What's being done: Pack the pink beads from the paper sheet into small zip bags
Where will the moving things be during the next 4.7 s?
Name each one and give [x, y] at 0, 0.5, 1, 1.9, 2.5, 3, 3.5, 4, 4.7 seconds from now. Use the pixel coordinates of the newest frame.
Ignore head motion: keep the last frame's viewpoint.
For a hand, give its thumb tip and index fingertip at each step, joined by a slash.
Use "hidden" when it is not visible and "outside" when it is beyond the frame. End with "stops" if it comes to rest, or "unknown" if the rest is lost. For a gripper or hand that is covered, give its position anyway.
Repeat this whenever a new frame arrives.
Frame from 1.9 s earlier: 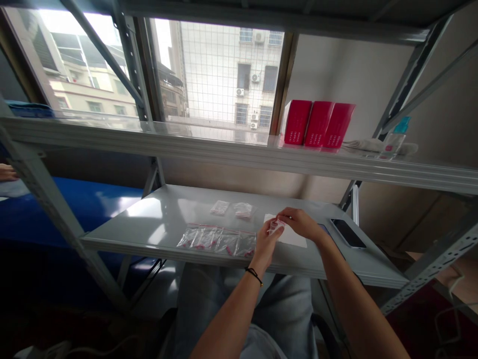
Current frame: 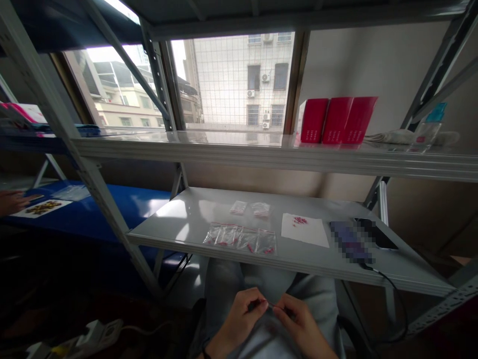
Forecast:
small clear zip bag: [270, 314] [273, 320] [243, 234] [250, 237] stops
small clear zip bag: [238, 207] [238, 207] [238, 207] [240, 206] [272, 300] [267, 308] [272, 294] [284, 219] [288, 223]
left hand: [268, 301]/[265, 314] [274, 313]/[273, 326] [243, 221]/[241, 229] [242, 207]/[244, 210] [267, 294]/[279, 291] [277, 337]/[279, 292] [284, 321]/[284, 284] [293, 214]/[286, 205] [294, 218]/[288, 211]
right hand: [274, 306]/[278, 320] [273, 311]/[287, 326] [290, 294]/[301, 313] [287, 295]/[290, 311] [281, 315]/[266, 306] [291, 330]/[268, 319] [305, 291]/[291, 282] [294, 222]/[292, 224] [298, 219]/[297, 222]

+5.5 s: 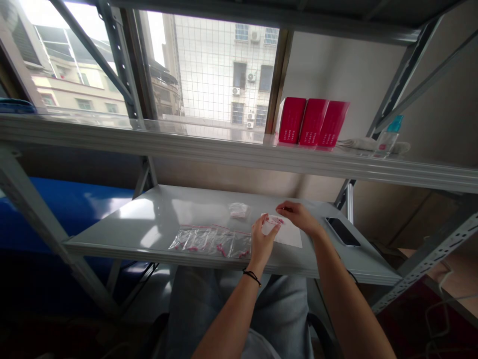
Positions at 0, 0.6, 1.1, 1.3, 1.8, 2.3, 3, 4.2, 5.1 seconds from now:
small clear zip bag: [268, 226] [264, 228] [264, 228] [263, 227] [264, 227] [266, 228] [256, 293] [239, 318] [241, 332]
left hand: [276, 225]/[268, 215] [272, 222]/[265, 216] [270, 222]/[265, 217] [270, 222]/[264, 217] [270, 222]/[265, 217] [274, 224]/[266, 217] [257, 273]/[263, 286] [233, 305]/[230, 319] [242, 321]/[238, 339]
right hand: [277, 211]/[273, 212] [279, 220]/[276, 221] [279, 221]/[276, 222] [275, 220]/[272, 222] [273, 220]/[271, 224] [268, 216]/[266, 218] [266, 281]/[264, 289] [251, 307]/[252, 320] [243, 320]/[244, 332]

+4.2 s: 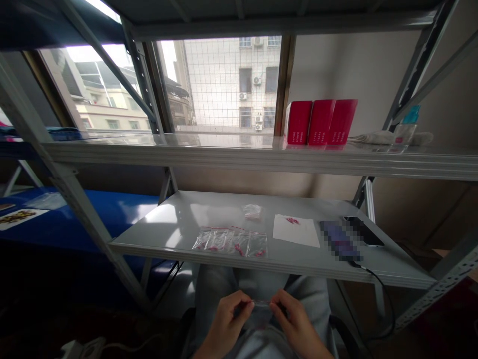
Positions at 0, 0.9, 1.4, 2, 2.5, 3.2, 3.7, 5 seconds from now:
small clear zip bag: [260, 313] [262, 326] [258, 328] [192, 240] stops
small clear zip bag: hidden hidden hidden hidden [254, 211] [269, 312] [257, 305] [277, 275]
left hand: [254, 301]/[252, 315] [264, 316]/[261, 333] [251, 308]/[250, 321] [198, 228]/[196, 232] [254, 215]/[251, 215] unknown
right hand: [271, 303]/[273, 316] [264, 315]/[266, 327] [269, 313]/[286, 329] [283, 296]/[278, 284] [283, 297]/[276, 294] [280, 303]/[273, 304] [261, 320]/[250, 311] [307, 237]/[299, 236]

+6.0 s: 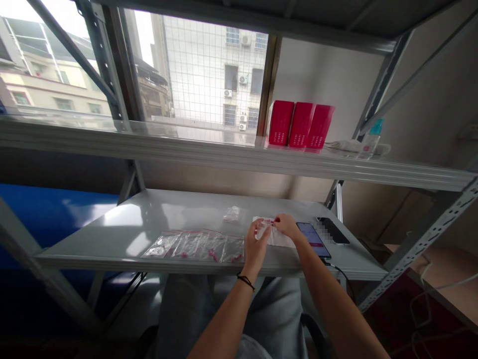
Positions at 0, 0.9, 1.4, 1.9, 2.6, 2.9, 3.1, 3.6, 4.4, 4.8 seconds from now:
small clear zip bag: [262, 231] [261, 232] [261, 233] [264, 230] [260, 247] [238, 304] [212, 342] [232, 337] [231, 330] [228, 342]
right hand: [271, 222]/[273, 219] [275, 220]/[271, 219] [267, 224]/[270, 224] [268, 218]/[266, 219] [277, 230]/[273, 231] [272, 248]/[263, 242] outside [234, 343]/[230, 342] [239, 319]/[242, 327] [232, 334]/[235, 337]

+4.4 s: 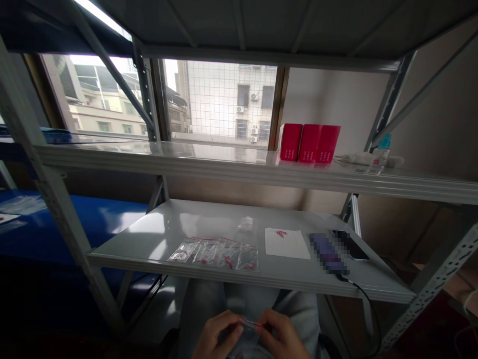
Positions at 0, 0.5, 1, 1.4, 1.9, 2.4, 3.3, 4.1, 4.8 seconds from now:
small clear zip bag: [249, 332] [247, 343] [248, 351] [239, 311] [184, 248] stops
small clear zip bag: hidden hidden hidden hidden hidden hidden [276, 261] [274, 294] [274, 237]
left hand: [242, 326]/[243, 335] [242, 329]/[239, 346] [247, 341]/outside [224, 289]/[220, 305] [194, 236]/[194, 240] unknown
right hand: [255, 328]/[258, 337] [249, 341]/[251, 346] [246, 343]/[253, 357] [272, 309]/[289, 331] [268, 316]/[271, 332] [270, 319]/[267, 328] [287, 312]/[273, 301] [295, 317]/[271, 306] [285, 231]/[282, 232]

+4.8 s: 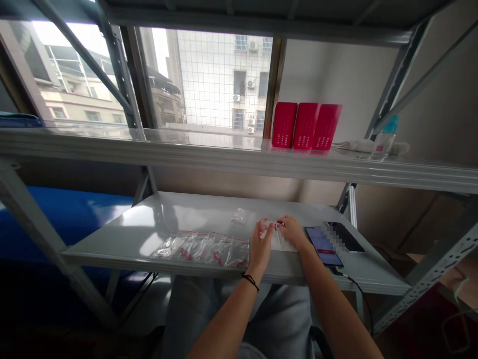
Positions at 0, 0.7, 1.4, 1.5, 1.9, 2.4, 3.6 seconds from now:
left hand: [272, 222]/[270, 221] [279, 229]/[271, 223] [280, 230]/[274, 226] [280, 229]/[273, 226] [280, 228]/[274, 226] [283, 231]/[276, 223] [279, 229]/[274, 225]
right hand: [279, 223]/[275, 224] [279, 215]/[276, 216] [291, 223]/[287, 224] [292, 222]/[288, 222] [326, 250]/[322, 245] [288, 218]/[286, 216] [261, 311]/[255, 313]

